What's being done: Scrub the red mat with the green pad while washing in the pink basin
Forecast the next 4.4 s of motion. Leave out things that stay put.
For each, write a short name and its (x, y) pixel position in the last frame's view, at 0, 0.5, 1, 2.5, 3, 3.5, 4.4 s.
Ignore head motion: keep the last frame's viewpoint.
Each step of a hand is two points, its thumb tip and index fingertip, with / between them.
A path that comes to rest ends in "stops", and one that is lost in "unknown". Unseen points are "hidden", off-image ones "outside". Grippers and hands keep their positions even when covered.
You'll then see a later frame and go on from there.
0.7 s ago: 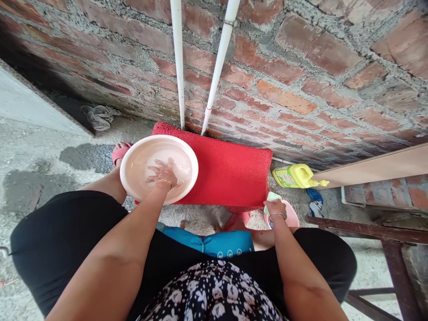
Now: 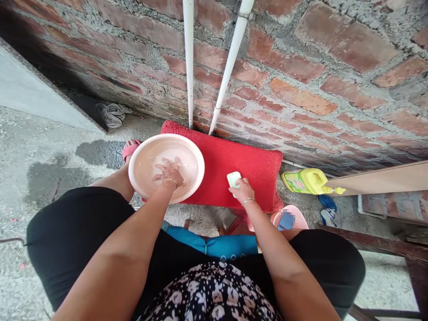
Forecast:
pale green scrub pad: (234, 181) (252, 184) (232, 174) (238, 182) (218, 182) (214, 184) (205, 187)
right hand: (230, 189)/(234, 186) (244, 187)/(250, 186) (227, 182)/(231, 179) (231, 185)/(237, 186) (211, 187)/(217, 187) unknown

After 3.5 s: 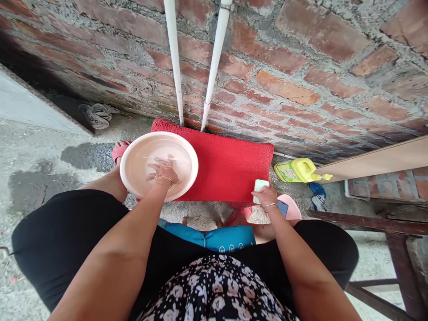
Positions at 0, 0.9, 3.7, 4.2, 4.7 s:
pale green scrub pad: (209, 179) (200, 183) (268, 158) (210, 151) (262, 163)

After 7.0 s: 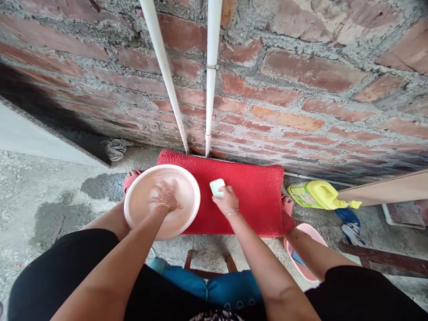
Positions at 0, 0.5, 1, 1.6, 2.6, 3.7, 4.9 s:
pale green scrub pad: (218, 188) (264, 197) (223, 198) (262, 204) (256, 215) (269, 221) (281, 206)
right hand: (214, 197)/(217, 191) (259, 202)/(264, 199) (218, 207)/(223, 202) (257, 211)/(262, 208) (250, 224)/(255, 222) (265, 229)/(270, 228) (274, 209)/(279, 208)

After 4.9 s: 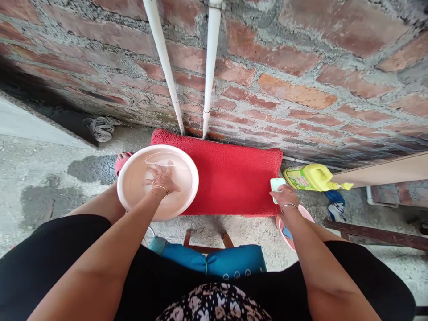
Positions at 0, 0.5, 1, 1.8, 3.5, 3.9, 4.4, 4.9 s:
pale green scrub pad: (278, 188) (204, 162) (273, 177) (210, 150) (270, 160) (196, 159) (266, 171) (201, 170)
right hand: (270, 191)/(276, 190) (201, 172)/(205, 168) (265, 180)/(271, 179) (207, 159)/(211, 154) (255, 164)/(261, 164) (194, 167)/(198, 164) (257, 173)/(263, 172) (199, 179)/(203, 175)

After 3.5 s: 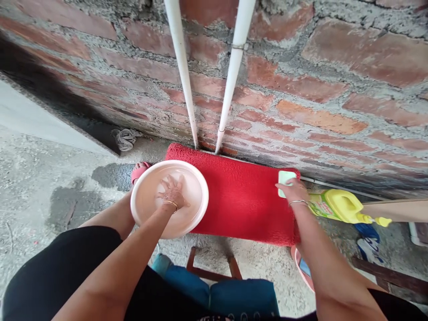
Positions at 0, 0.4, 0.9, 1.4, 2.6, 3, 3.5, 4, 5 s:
pale green scrub pad: (286, 182) (207, 174) (281, 193) (212, 186) (225, 197) (214, 194) (231, 193) (259, 199) (259, 186)
right hand: (269, 185)/(275, 185) (205, 183)/(209, 180) (271, 194)/(278, 194) (209, 195)/(213, 192) (220, 207)/(225, 203) (209, 202)/(215, 199) (224, 201)/(230, 198) (254, 206)/(260, 204) (252, 192)/(258, 192)

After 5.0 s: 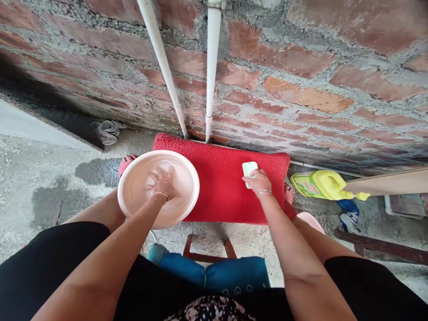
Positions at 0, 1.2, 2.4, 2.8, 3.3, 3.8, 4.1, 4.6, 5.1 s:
pale green scrub pad: (250, 172) (284, 173) (281, 169) (198, 161) (287, 181) (203, 170) (237, 174) (244, 185) (232, 183)
right hand: (243, 178)/(249, 177) (275, 175)/(280, 176) (270, 171)/(277, 173) (195, 171)/(199, 168) (279, 183)/(285, 184) (198, 181)/(203, 178) (231, 183)/(236, 181) (238, 190)/(244, 190) (225, 191)/(230, 189)

